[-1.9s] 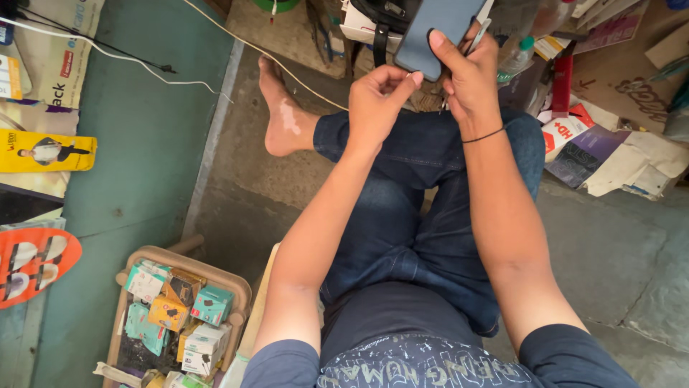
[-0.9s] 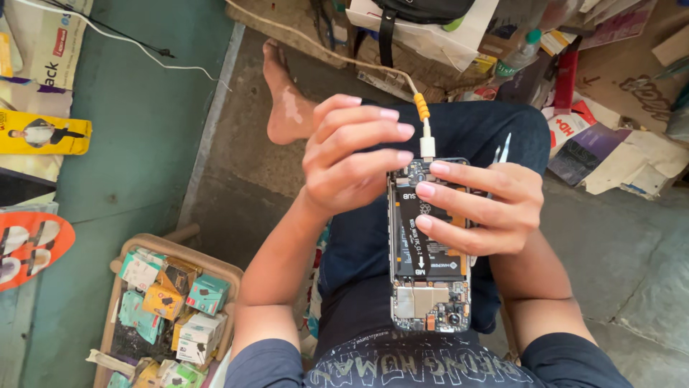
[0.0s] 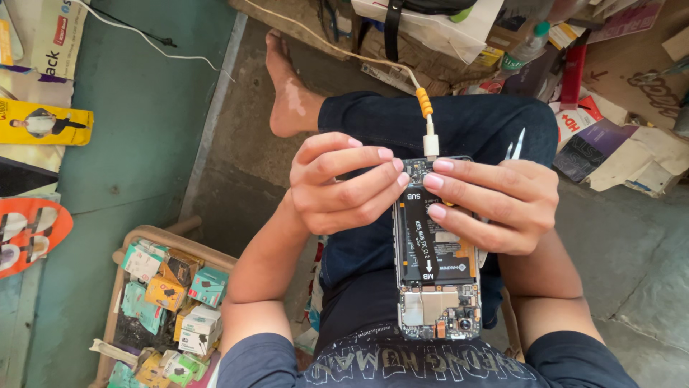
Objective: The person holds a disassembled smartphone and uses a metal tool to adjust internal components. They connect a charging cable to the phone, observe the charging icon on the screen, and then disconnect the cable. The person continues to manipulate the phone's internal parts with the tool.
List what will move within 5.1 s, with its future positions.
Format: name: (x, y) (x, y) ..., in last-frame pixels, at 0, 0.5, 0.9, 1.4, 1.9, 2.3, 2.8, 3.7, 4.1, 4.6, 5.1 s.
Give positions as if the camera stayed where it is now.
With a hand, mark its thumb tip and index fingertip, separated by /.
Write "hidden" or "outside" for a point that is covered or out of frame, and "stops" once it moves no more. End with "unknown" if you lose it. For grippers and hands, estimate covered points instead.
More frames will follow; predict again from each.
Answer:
opened black smartphone: (436, 249) (447, 245) (479, 92) (457, 71) (437, 113) (403, 164) (401, 169) stops
white charging cable with yellow protector: (412, 75) (405, 80) (295, 75) (297, 75) (300, 75) (402, 60) (396, 67) (389, 72) stops
metal tweezers: (514, 157) (512, 142) hidden hidden hidden hidden hidden hidden hidden hidden hidden
left hand: (390, 175)/(406, 183) (397, 166)/(403, 162) (399, 131)/(385, 116) (387, 123)/(374, 110) (385, 133)/(372, 98) (384, 173)/(392, 155) (386, 189)/(390, 179) (392, 198)/(399, 185) (389, 176)/(389, 158) (377, 175)/(376, 175) (384, 185)/(389, 175)
right hand: (439, 205)/(438, 206) (425, 182)/(433, 179) (425, 120)/(432, 102) (414, 112)/(419, 99) (402, 122)/(412, 109) (400, 137)/(405, 121) (401, 141)/(403, 127) (398, 143)/(397, 129) stops

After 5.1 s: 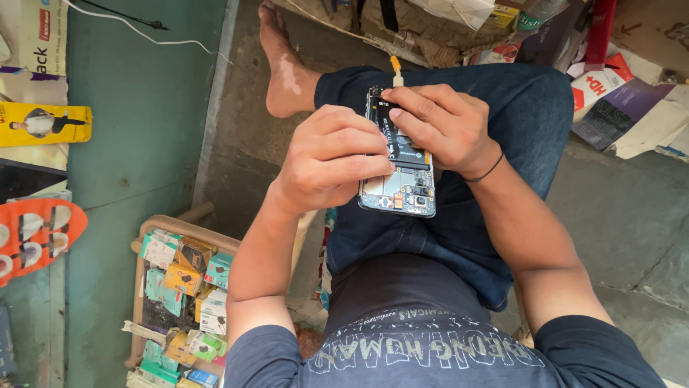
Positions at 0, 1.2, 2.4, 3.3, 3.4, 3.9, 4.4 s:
opened black smartphone: (398, 154) (413, 20) (401, 18) (405, 11) stops
white charging cable with yellow protector: (383, 47) (334, 85) (290, 78) (295, 83) stops
left hand: (384, 173)/(387, 164) (358, 77)/(328, 45) (367, 73)/(360, 62) (437, 171)/(449, 144) stops
right hand: (394, 124)/(396, 110) (400, 45)/(414, 28) (383, 19)/(403, 25) (385, 13)/(401, 11) (384, 12)/(402, 11) (388, 12)/(404, 5) (385, 12)/(404, 16)

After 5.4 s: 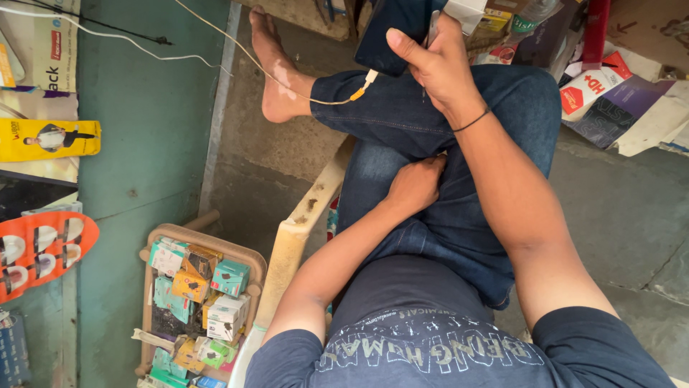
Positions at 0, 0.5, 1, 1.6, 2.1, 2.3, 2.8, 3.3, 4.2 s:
left hand: (438, 172)/(452, 148) (438, 173)/(451, 148) (438, 173)/(452, 148) (438, 174)/(453, 146) (439, 171)/(452, 148) (441, 161)/(445, 148) (370, 84)/(358, 75) (373, 76)/(364, 74) (372, 75)/(365, 74)
right hand: (378, 20)/(399, 11) (376, 24)/(393, 17) (375, 24)/(394, 27) (371, 25)/(395, 28) (371, 31)/(392, 26) (375, 33)/(396, 30) (368, 32)/(404, 45) (374, 31)/(401, 33) (376, 28)/(402, 31)

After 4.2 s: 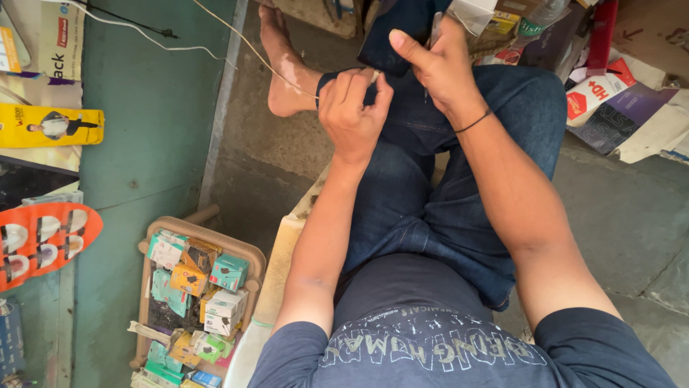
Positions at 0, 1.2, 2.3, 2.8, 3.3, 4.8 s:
left hand: (379, 73)/(372, 72) (365, 86)/(359, 74) stops

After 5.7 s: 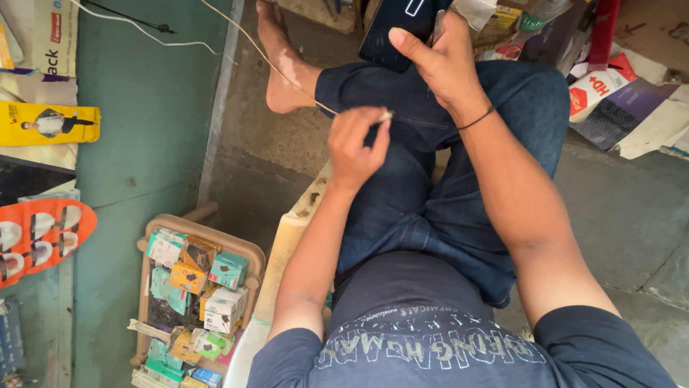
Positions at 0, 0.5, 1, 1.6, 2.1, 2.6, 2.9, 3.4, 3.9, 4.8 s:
opened black smartphone: (402, 23) (400, 24) (365, 38) (348, 54) (333, 60) (329, 79) (328, 88) (346, 88) stops
white charging cable with yellow protector: (296, 86) (307, 103) (288, 99) stops
metal tweezers: (437, 32) (431, 37) (391, 72) (391, 60) (388, 80) (396, 79) (410, 77) (421, 68) (423, 77) (423, 76)
left hand: (386, 120)/(382, 112) (391, 133)/(386, 126) (374, 45)/(357, 16) (376, 47)/(347, 31) (331, 34)/(324, 24) (310, 67)/(316, 48) (310, 93)/(317, 61) (345, 66)/(336, 53) (362, 65)/(346, 51) unknown
right hand: (387, 28)/(402, 24) (380, 35)/(398, 27) (365, 82)/(375, 59) (359, 96)/(377, 80) (349, 105)/(367, 87) (366, 83)/(369, 84) (377, 78)/(373, 80) (370, 88)/(366, 82) (371, 89)/(372, 85) (373, 86)/(376, 85)

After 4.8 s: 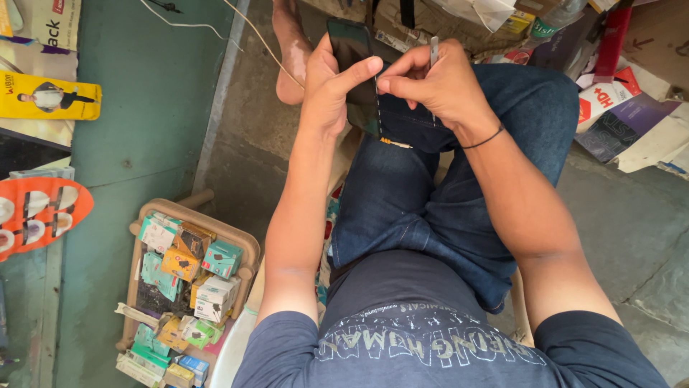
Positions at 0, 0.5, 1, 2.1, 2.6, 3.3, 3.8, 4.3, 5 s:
metal tweezers: (434, 75) (436, 74) (436, 73) (435, 72) (436, 71) (435, 72) (430, 63) (429, 62) (422, 63)
right hand: (383, 82)/(386, 81) (386, 79)/(387, 78) (387, 79)/(388, 78) (387, 78)/(388, 77) (387, 78)/(389, 78) (387, 79)/(389, 78) (382, 83)/(386, 69) stops

